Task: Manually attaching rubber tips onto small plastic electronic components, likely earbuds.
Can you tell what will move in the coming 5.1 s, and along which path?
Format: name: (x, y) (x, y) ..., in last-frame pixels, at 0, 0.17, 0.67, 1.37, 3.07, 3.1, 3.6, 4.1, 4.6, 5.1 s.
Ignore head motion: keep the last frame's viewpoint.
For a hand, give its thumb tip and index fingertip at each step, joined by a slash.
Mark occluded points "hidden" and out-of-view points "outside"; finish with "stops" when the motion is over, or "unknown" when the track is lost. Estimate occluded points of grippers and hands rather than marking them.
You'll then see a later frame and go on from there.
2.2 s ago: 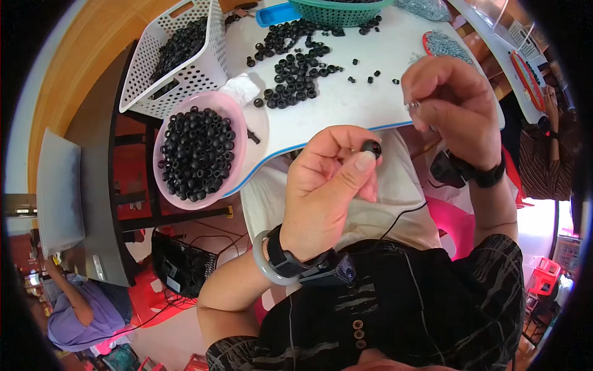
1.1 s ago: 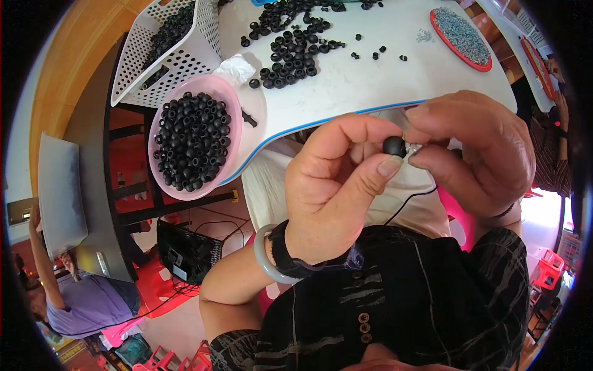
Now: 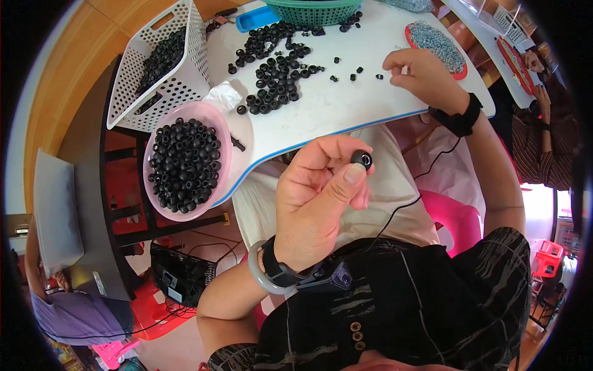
black hollow plastic ball: (361, 160) (358, 158) (353, 155) (345, 159) (343, 169) (343, 170) (344, 169) (351, 176) (348, 187) (356, 196)
small metal spring: (366, 160) (363, 158) (357, 155) (350, 159) hidden hidden hidden hidden hidden hidden
small black plastic plunger: (379, 76) (379, 76) (379, 89) (377, 140) (359, 166) (359, 166) (359, 168) (364, 177) (362, 186) (367, 195)
left hand: (350, 175)/(361, 161) (350, 175)/(357, 157) (344, 172)/(353, 156) (331, 177)/(344, 161) (335, 193)/(333, 160) (335, 194)/(333, 162) (338, 196)/(335, 162) (344, 195)/(340, 165) (348, 205)/(342, 179) (358, 215)/(352, 190)
right hand: (395, 85)/(392, 77) (389, 89)/(384, 80) (380, 86)/(378, 86) (383, 151)/(370, 127) (355, 187)/(354, 161) (357, 187)/(356, 159) (360, 185)/(357, 152) (367, 196)/(328, 149) (367, 209)/(339, 159) (369, 214)/(343, 167)

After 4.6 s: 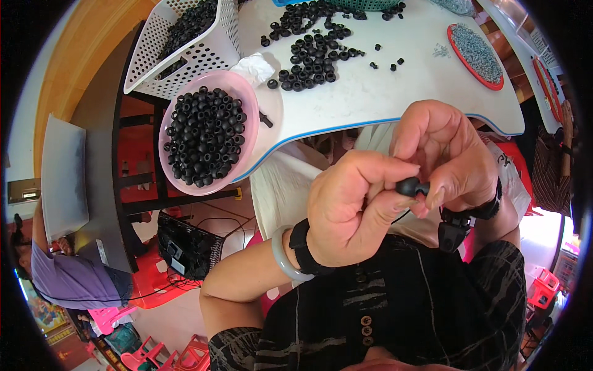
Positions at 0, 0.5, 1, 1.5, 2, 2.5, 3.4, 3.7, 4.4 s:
black hollow plastic ball: (408, 186) (412, 198) (402, 162) (395, 149) (399, 153) (410, 160) (410, 161) (411, 162) (362, 127)
small black plastic plunger: (423, 188) (427, 199) (415, 163) (405, 142) (411, 149) (418, 156) (420, 152) (420, 152) hidden
left hand: (406, 208)/(402, 176) (411, 220)/(408, 190) (400, 190)/(398, 157) (377, 160)/(387, 154) (376, 156)/(395, 159) (391, 178)/(398, 164) (403, 182)/(399, 166) (408, 177)/(400, 167) (360, 146)/(371, 146)
right hand: (430, 216)/(399, 153) (429, 222)/(403, 163) (425, 181)/(387, 142) (399, 177)/(392, 130) (395, 171)/(389, 135) (422, 198)/(397, 150) (441, 186)/(418, 149) (431, 160)/(416, 149) (382, 154)/(364, 127)

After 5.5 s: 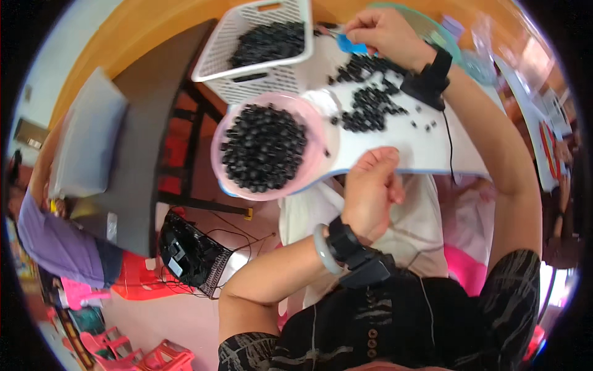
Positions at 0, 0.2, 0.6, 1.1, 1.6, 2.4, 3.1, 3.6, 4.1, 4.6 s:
black hollow plastic ball: hidden hidden hidden hidden hidden (406, 93) (439, 175) (444, 186) (444, 189) (440, 183)
left hand: (390, 165)/(391, 165) (389, 165)/(391, 167) (394, 171)/(396, 172) (395, 171)/(397, 172) (394, 170)/(397, 171) (391, 167)/(393, 167) (431, 186)/(429, 167) (439, 201)/(439, 180) (436, 199)/(438, 181) (430, 190)/(435, 185)
right hand: (343, 45)/(339, 44) (405, 71)/(402, 71) (452, 125)/(450, 121) (437, 135)/(436, 130) (421, 109)/(418, 103) (410, 106)/(400, 91) (443, 191)/(445, 147) (444, 195)/(448, 172) (443, 211)/(444, 184) (444, 196)/(443, 176)

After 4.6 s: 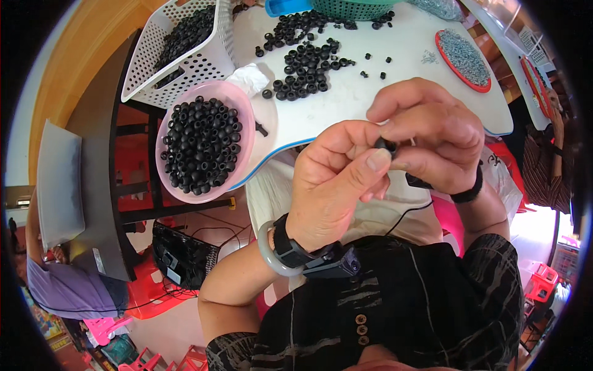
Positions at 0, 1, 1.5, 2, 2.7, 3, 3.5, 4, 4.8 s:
black hollow plastic ball: (385, 147) (373, 128) (371, 128) (381, 138) (392, 153) (385, 143) (380, 134) (377, 129) (376, 130)
small black plastic plunger: (388, 59) (400, 71) (407, 79) (443, 108) (452, 131) (397, 74) (379, 82) stops
left hand: (369, 159)/(380, 149) (363, 145)/(369, 145) (357, 143)/(368, 140) (366, 151)/(375, 148) (379, 165)/(385, 160) (374, 161)/(382, 154) (373, 153)/(374, 146) (369, 148)/(370, 142) (364, 146)/(373, 144)
right hand: (396, 164)/(387, 134) (389, 63)/(387, 58) (412, 82)/(396, 73) (459, 120)/(428, 94) (464, 155)/(449, 116) (406, 90)/(400, 81) (409, 69)/(405, 63) (435, 63)/(432, 59) (433, 49)/(428, 50)

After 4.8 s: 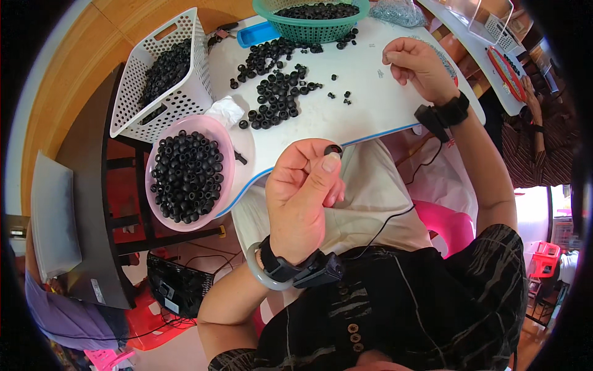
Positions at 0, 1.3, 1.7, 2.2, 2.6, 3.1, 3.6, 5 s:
black hollow plastic ball: (333, 151) (332, 170) (336, 173) (325, 165) (323, 161) (325, 164) (318, 156) (321, 159)
small metal spring: hidden (355, 162) (350, 177) (347, 177) (344, 178) (345, 181) (335, 177) (341, 174)
left hand: (323, 167)/(332, 164) (340, 196)/(325, 163) (341, 194)/(325, 167) (332, 187)/(317, 163) (327, 181)/(314, 160) (328, 183)/(315, 161) (323, 176)/(315, 158) (327, 181)/(311, 159)
right hand: (390, 62)/(386, 65) (357, 174)/(347, 156) (354, 195)/(349, 167) (354, 198)/(352, 173) (351, 197)/(347, 175) (347, 212)/(343, 178) (358, 172)/(357, 154) (357, 159)/(350, 166)

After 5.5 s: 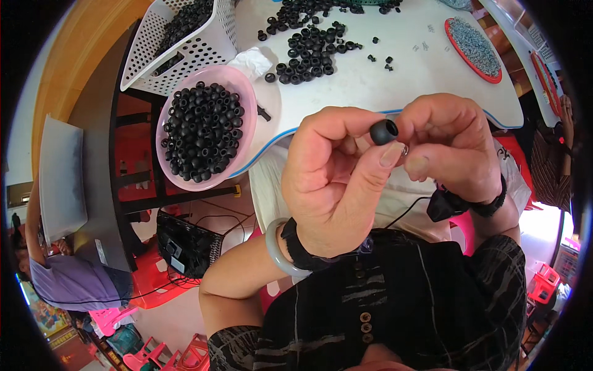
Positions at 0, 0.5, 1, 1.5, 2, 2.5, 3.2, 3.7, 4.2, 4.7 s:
black hollow plastic ball: (384, 132) (392, 139) (383, 128) (360, 104) (354, 105) (365, 114) (403, 146) (406, 152) (400, 143) (393, 129)
small metal spring: (405, 150) (411, 149) (403, 146) (384, 123) (379, 124) (389, 142) (420, 147) (414, 152) (407, 143) (400, 130)
left hand: (390, 165)/(372, 130) (393, 169)/(379, 129) (390, 160)/(372, 125) (367, 133)/(350, 107) (360, 134)/(347, 112) (357, 141)/(356, 117) (393, 175)/(385, 138) (397, 177)/(393, 141) (396, 172)/(391, 145) (392, 160)/(386, 137)
right hand: (410, 167)/(395, 153) (413, 165)/(409, 151) (403, 167)/(406, 150) (414, 94)/(417, 92) (431, 57)/(435, 57) (419, 142)/(422, 111) (413, 178)/(422, 147) (413, 183)/(419, 147) (426, 71)/(420, 61) (400, 22)/(393, 16)

